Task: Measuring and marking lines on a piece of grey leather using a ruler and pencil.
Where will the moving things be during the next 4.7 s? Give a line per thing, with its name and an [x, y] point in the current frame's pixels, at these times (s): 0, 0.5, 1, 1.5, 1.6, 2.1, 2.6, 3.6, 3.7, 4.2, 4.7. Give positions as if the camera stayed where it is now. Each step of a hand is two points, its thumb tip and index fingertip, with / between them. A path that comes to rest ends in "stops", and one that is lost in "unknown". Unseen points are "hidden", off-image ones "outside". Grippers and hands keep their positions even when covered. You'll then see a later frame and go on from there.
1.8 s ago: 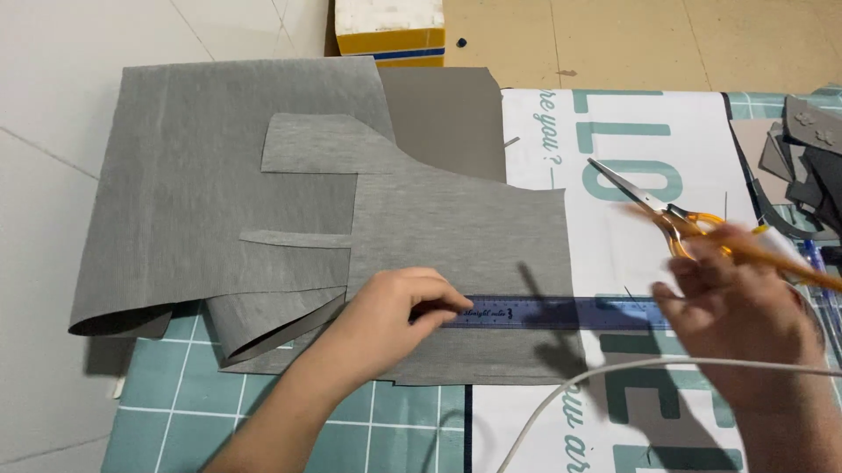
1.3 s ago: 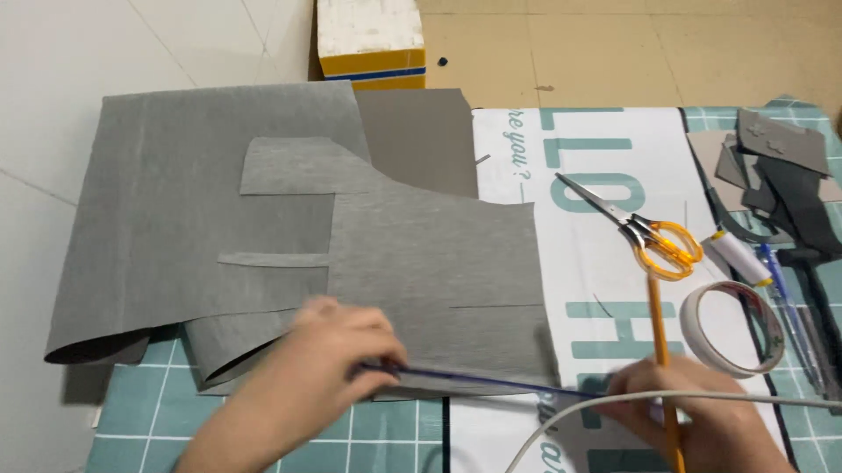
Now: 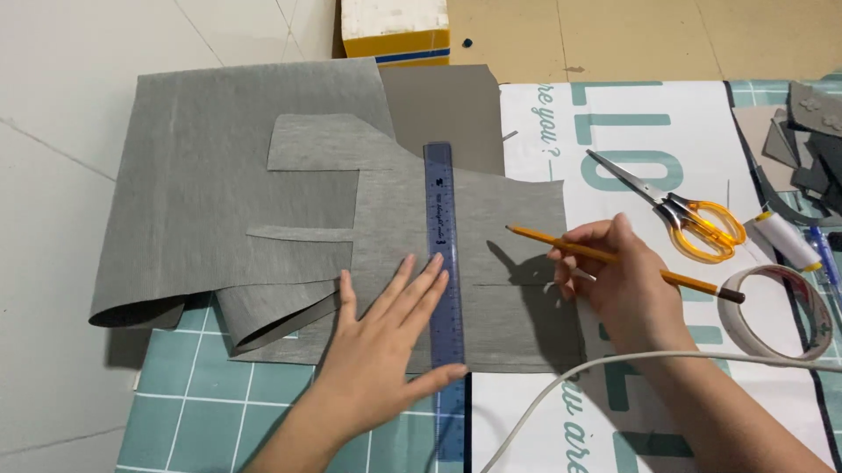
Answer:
orange pencil: [621, 261] [612, 281] [601, 306] [610, 299] [607, 301] [590, 313] [594, 308] [587, 314] [586, 314] [592, 312] [584, 314]
right hand: [624, 213]/[570, 238] [581, 248]/[560, 259] [558, 273]/[550, 299] [572, 259]/[558, 292] [568, 261]/[556, 296] [543, 278]/[530, 304] [553, 272]/[539, 300] [542, 280]/[529, 303] [542, 280]/[528, 303] [551, 276]/[539, 305] [541, 281]/[529, 306]

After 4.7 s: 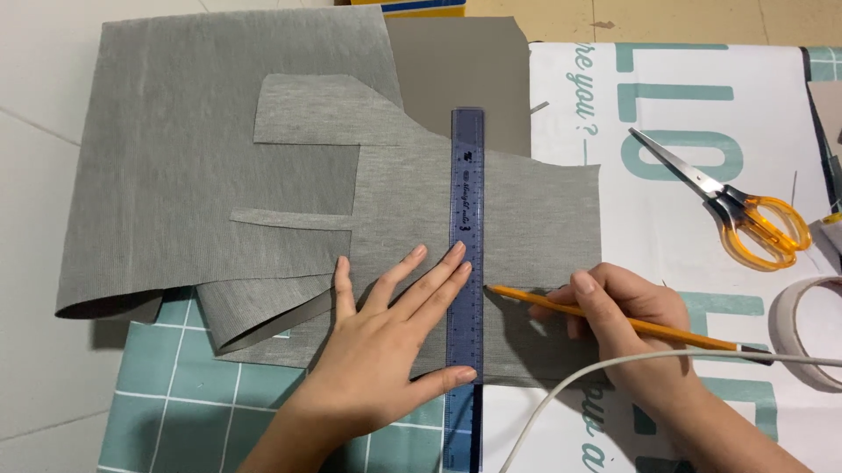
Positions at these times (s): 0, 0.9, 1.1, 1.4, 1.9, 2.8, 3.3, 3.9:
orange pencil: [626, 322] [625, 325] [629, 339] [629, 365] [614, 336] [624, 353] [619, 347] [619, 324]
right hand: [577, 280]/[560, 306] [574, 284]/[557, 305] [571, 299]/[557, 321] [562, 332]/[556, 371] [562, 302]/[551, 335] [562, 315]/[552, 346] [559, 316]/[557, 355] [574, 282]/[559, 311]

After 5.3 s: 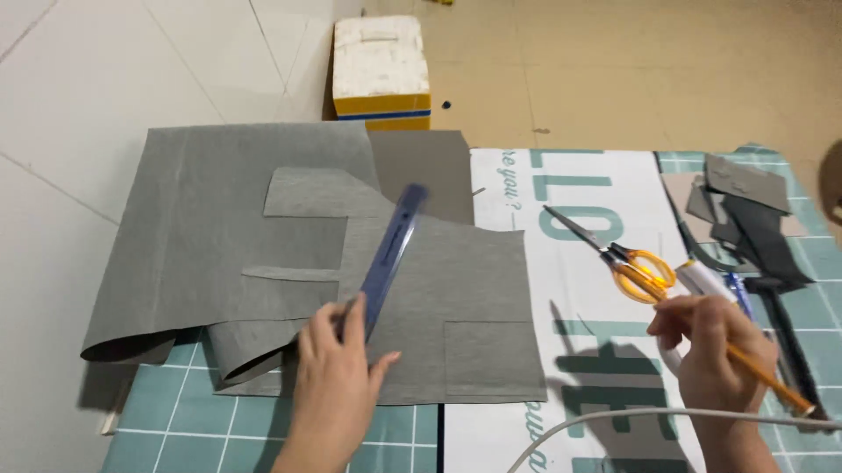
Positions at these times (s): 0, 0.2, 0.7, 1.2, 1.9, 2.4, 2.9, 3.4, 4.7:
blue transparent ruler: [378, 282] [375, 292] [530, 251] [580, 251] [580, 321] [552, 327] [575, 325] [559, 312] [525, 315]
orange pencil: [710, 336] [716, 374] [605, 391] [685, 401] [720, 388] [678, 357] [696, 387] [676, 346] [626, 315]
left hand: [394, 356]/[358, 299] [371, 350]/[339, 313] [546, 330]/[541, 302] [525, 338]/[523, 300] [448, 375]/[424, 307] [449, 378]/[418, 307] [448, 375]/[420, 306] [399, 359]/[399, 315] [394, 313]/[390, 304]
right hand: [710, 295]/[664, 316] [705, 340]/[668, 353] [544, 394]/[541, 366] [647, 355]/[635, 336] [663, 375]/[675, 368] [632, 352]/[638, 340] [637, 393]/[653, 364] [633, 361]/[633, 317] [588, 346]/[589, 307]

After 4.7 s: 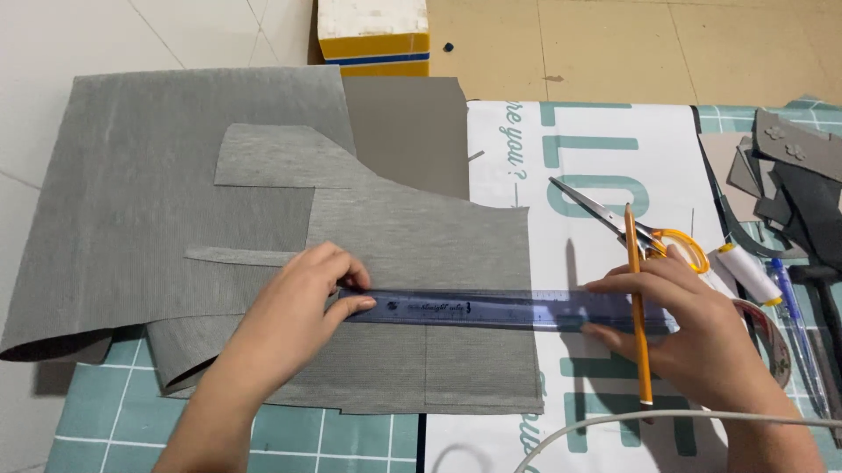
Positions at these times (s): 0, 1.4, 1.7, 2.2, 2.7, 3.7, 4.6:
blue transparent ruler: [520, 309] [543, 326] [562, 322] [572, 322] [584, 328] [584, 327] [588, 322]
orange pencil: [638, 309] [588, 316] [642, 318] [600, 320] [617, 331] [617, 328] [614, 324]
left hand: [367, 307]/[363, 296] [449, 350]/[464, 316] [406, 345]/[406, 309] [427, 348]/[430, 312] [413, 344]/[414, 316] stops
right hand: [591, 343]/[594, 298] [549, 367]/[541, 312] [607, 352]/[594, 315] [565, 359]/[554, 317] [584, 361]/[573, 326] [584, 358]/[573, 321] [582, 354]/[570, 319]

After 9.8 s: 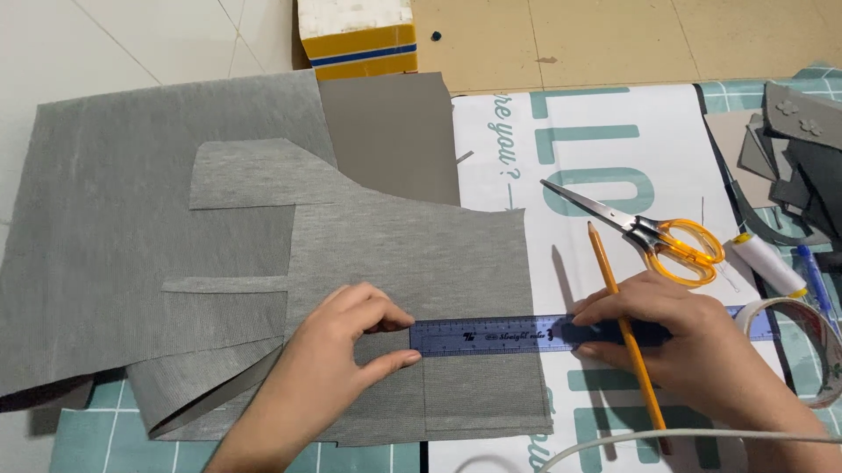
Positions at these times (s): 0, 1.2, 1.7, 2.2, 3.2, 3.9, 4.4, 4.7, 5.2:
orange pencil: [626, 332] [621, 334] [708, 303] [530, 278] [568, 271] [655, 259] [651, 263] [595, 278] [577, 259]
left hand: [415, 361]/[411, 337] [433, 379]/[462, 353] [501, 449]/[511, 376] [496, 453]/[501, 380] [498, 427]/[503, 350] [492, 417]/[503, 343] [497, 424]/[501, 344] [497, 439]/[502, 357] [496, 444]/[500, 360]
right hand: [591, 362]/[580, 331] [588, 366]/[576, 330] [677, 320]/[709, 355] [439, 288]/[475, 308] [475, 294]/[516, 306] [554, 284]/[587, 298] [541, 282]/[572, 304] [494, 290]/[531, 307] [486, 282]/[517, 301]

